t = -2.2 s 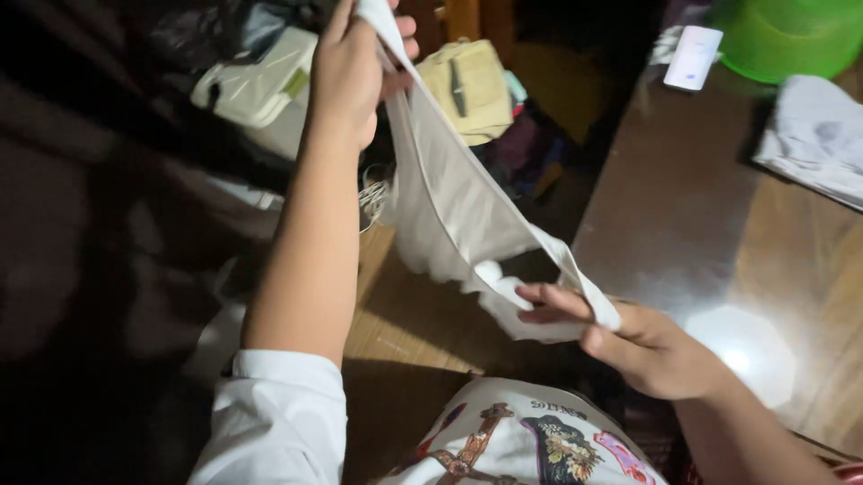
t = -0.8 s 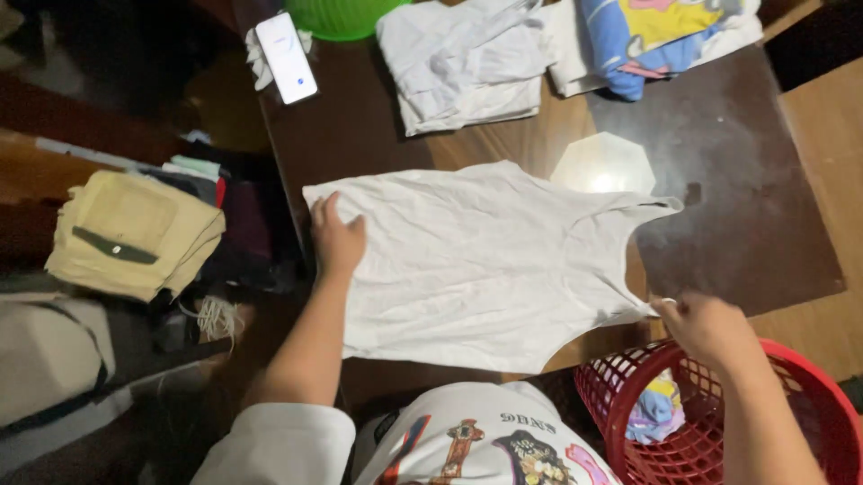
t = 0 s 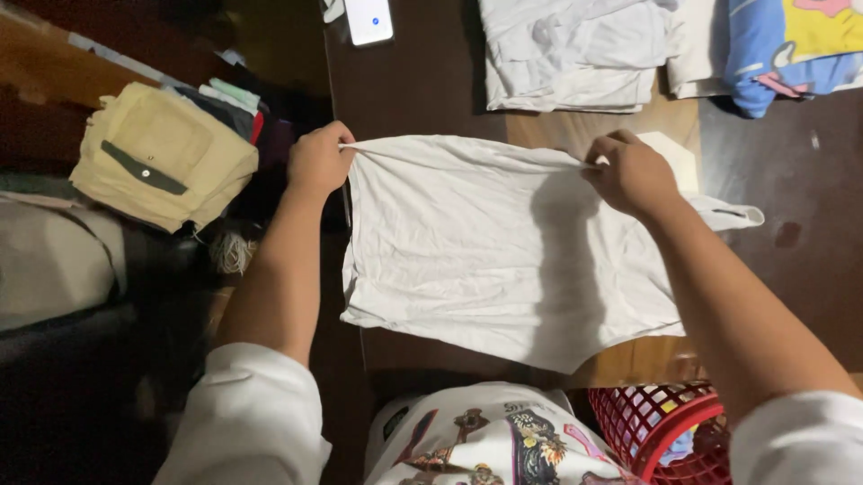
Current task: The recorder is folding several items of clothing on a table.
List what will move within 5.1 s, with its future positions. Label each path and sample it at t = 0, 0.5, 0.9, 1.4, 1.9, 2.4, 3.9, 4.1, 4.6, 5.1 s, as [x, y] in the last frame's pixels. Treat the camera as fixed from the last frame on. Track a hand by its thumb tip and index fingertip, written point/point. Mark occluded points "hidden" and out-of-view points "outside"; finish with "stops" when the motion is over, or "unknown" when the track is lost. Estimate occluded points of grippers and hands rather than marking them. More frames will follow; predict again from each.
white tank top: [499, 249] [485, 289] [497, 286] [503, 247] [497, 252] [494, 272] [436, 286] [449, 294] [527, 267] [526, 257]
left hand: [352, 147]/[346, 141] [329, 293]/[326, 285] [321, 214]/[312, 208] [338, 153]/[325, 158] [333, 169]/[325, 162] [319, 268]/[316, 250] [296, 274]/[287, 268] [364, 281]/[346, 260] [469, 254]/[436, 226] [539, 330]/[560, 326]
right hand: [585, 173]/[593, 163] [556, 316]/[561, 281] [672, 215]/[673, 197] [716, 212]/[738, 196] [568, 214]/[570, 205] [574, 323]/[575, 315] [435, 302]/[433, 261] [452, 301]/[446, 256] [593, 261]/[625, 242] [526, 284]/[502, 287]

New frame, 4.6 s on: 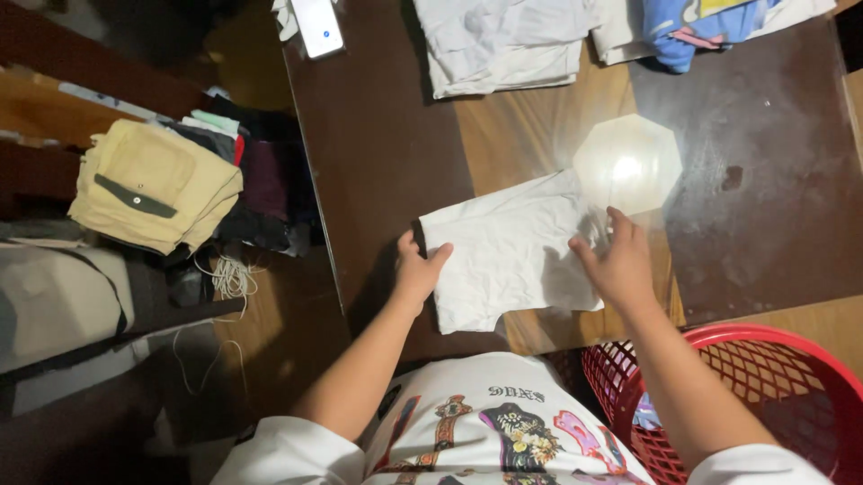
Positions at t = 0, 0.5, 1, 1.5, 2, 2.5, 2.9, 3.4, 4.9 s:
white tank top: [510, 253] [501, 239] [533, 227] [500, 12] [488, 250] stops
purple and blue Mickey and Minnie dress: [647, 411] [647, 411] [647, 411] [647, 411] [647, 411] [647, 411] [647, 411] [647, 411] outside
left hand: [453, 246]/[419, 224] [507, 300]/[526, 294] [391, 244]/[413, 215] [419, 77]/[419, 57] [453, 131]/[413, 110] [474, 288]/[453, 246] [469, 375]/[459, 323] [575, 453]/[595, 403] outside
right hand: [570, 239]/[602, 219] [511, 270]/[489, 276] [576, 185]/[549, 189] [662, 70]/[630, 74] [620, 101]/[595, 109] [497, 266]/[488, 265] [507, 379]/[496, 362] [657, 459]/[650, 439] outside

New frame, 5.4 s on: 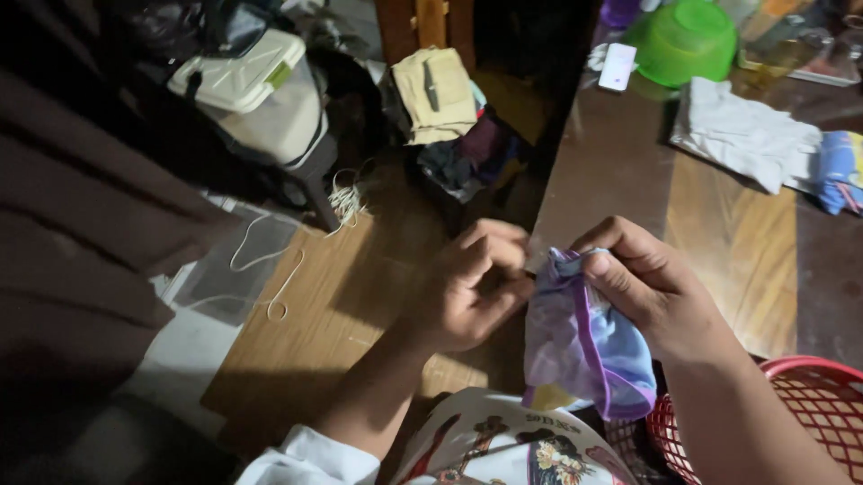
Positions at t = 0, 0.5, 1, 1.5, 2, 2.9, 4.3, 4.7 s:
purple and blue Mickey and Minnie dress: [587, 344] [562, 324] [582, 320] [616, 276] [563, 291] [545, 279] [564, 184] [661, 207]
left hand: [532, 284]/[499, 228] [549, 291]/[536, 281] [535, 249]/[517, 256] [600, 375]/[589, 355] [529, 222]/[543, 221] [469, 201]/[457, 203] outside unknown
right hand: [596, 256]/[582, 266] [581, 272]/[576, 264] [611, 272]/[607, 237] [620, 234]/[624, 201] [581, 258]/[582, 227] [659, 268]/[664, 250] [649, 229]/[642, 231] [754, 284]/[731, 262]

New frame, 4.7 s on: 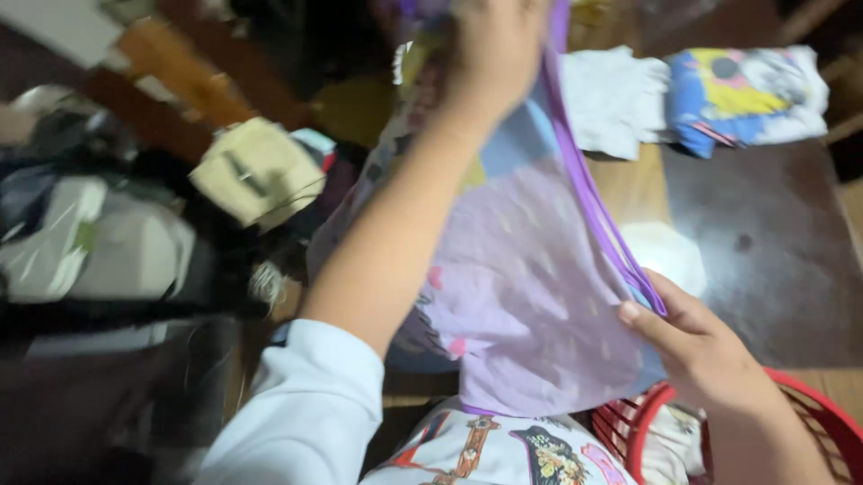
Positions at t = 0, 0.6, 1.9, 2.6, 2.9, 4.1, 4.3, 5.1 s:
purple and blue Mickey and Minnie dress: [492, 256] [525, 257] [578, 277] [520, 251] [507, 234] [502, 224] [505, 219] [551, 271]
right hand: [621, 317]/[602, 279] [741, 338]/[745, 354] [524, 262]/[527, 247] [404, 236]/[402, 233] [410, 207]/[408, 207] [397, 182]/[402, 180] [394, 200]/[391, 190] [654, 248]/[673, 237]

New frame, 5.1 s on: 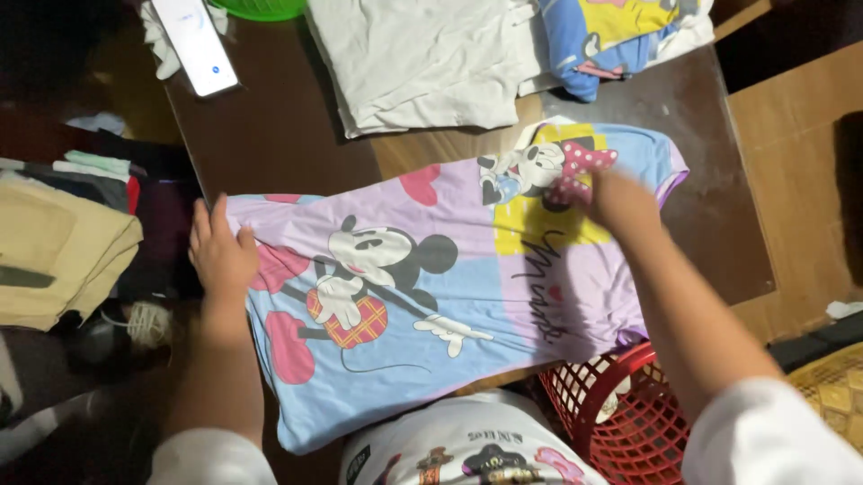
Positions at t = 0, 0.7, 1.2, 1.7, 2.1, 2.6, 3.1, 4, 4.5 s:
purple and blue Mickey and Minnie dress: [458, 276] [469, 268] [478, 290] [478, 303] [477, 297] [476, 291] [470, 289] [452, 242] [443, 237]
left hand: [250, 229]/[222, 197] [226, 244]/[213, 242] [247, 308]/[237, 310] [274, 323]/[272, 311] [269, 320]/[268, 313] [284, 345]/[258, 331] [304, 419]/[295, 419] [219, 253]/[206, 254] [267, 318]/[240, 322]
right hand: [567, 203]/[587, 176] [611, 92]/[627, 90] [643, 246]/[648, 230] [595, 185]/[610, 171] [578, 183]/[605, 168] [644, 246]/[663, 243] [623, 321]/[618, 306] [635, 157]/[641, 149] [397, 275]/[395, 236]

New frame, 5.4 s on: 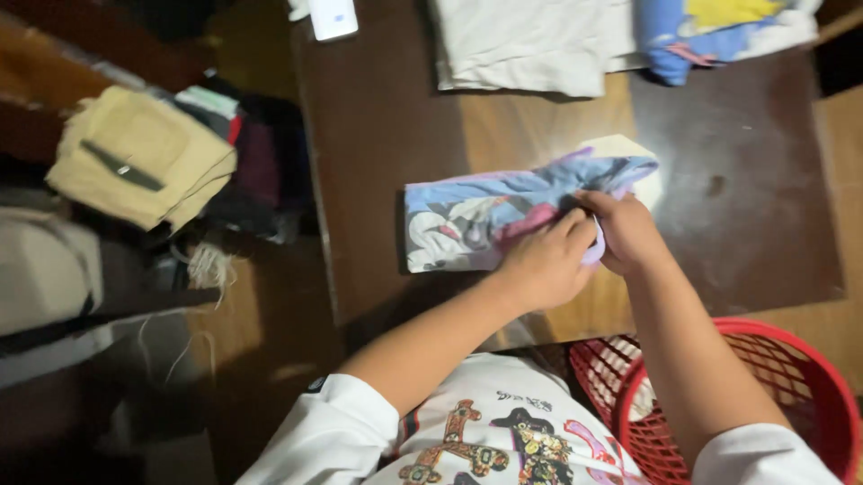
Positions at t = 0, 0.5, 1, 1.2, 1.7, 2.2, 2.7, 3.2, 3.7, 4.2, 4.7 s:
purple and blue Mickey and Minnie dress: [519, 216] [523, 223] [624, 263] [653, 250] [777, 32] stops
cream pineapple-print garment: [654, 397] [654, 397] [654, 397] [654, 397] [654, 397] [654, 397] [654, 397] [618, 381] [692, 420] outside outside
left hand: [585, 266]/[581, 236] [437, 219]/[410, 208] [590, 382]/[629, 385] [539, 326]/[579, 318] [588, 80]/[628, 73] [592, 241]/[602, 238] [644, 384]/[662, 384] [642, 385]/[665, 385] [683, 428]/[710, 377] [638, 352]/[671, 339] outside
right hand: [577, 194]/[569, 196] [530, 247]/[541, 236] [603, 176]/[552, 178] [658, 150]/[599, 140] [844, 30]/outside [739, 222]/[688, 207] [635, 373]/[622, 377] [622, 368]/[632, 367] [720, 393]/[706, 394] outside outside/[457, 482]

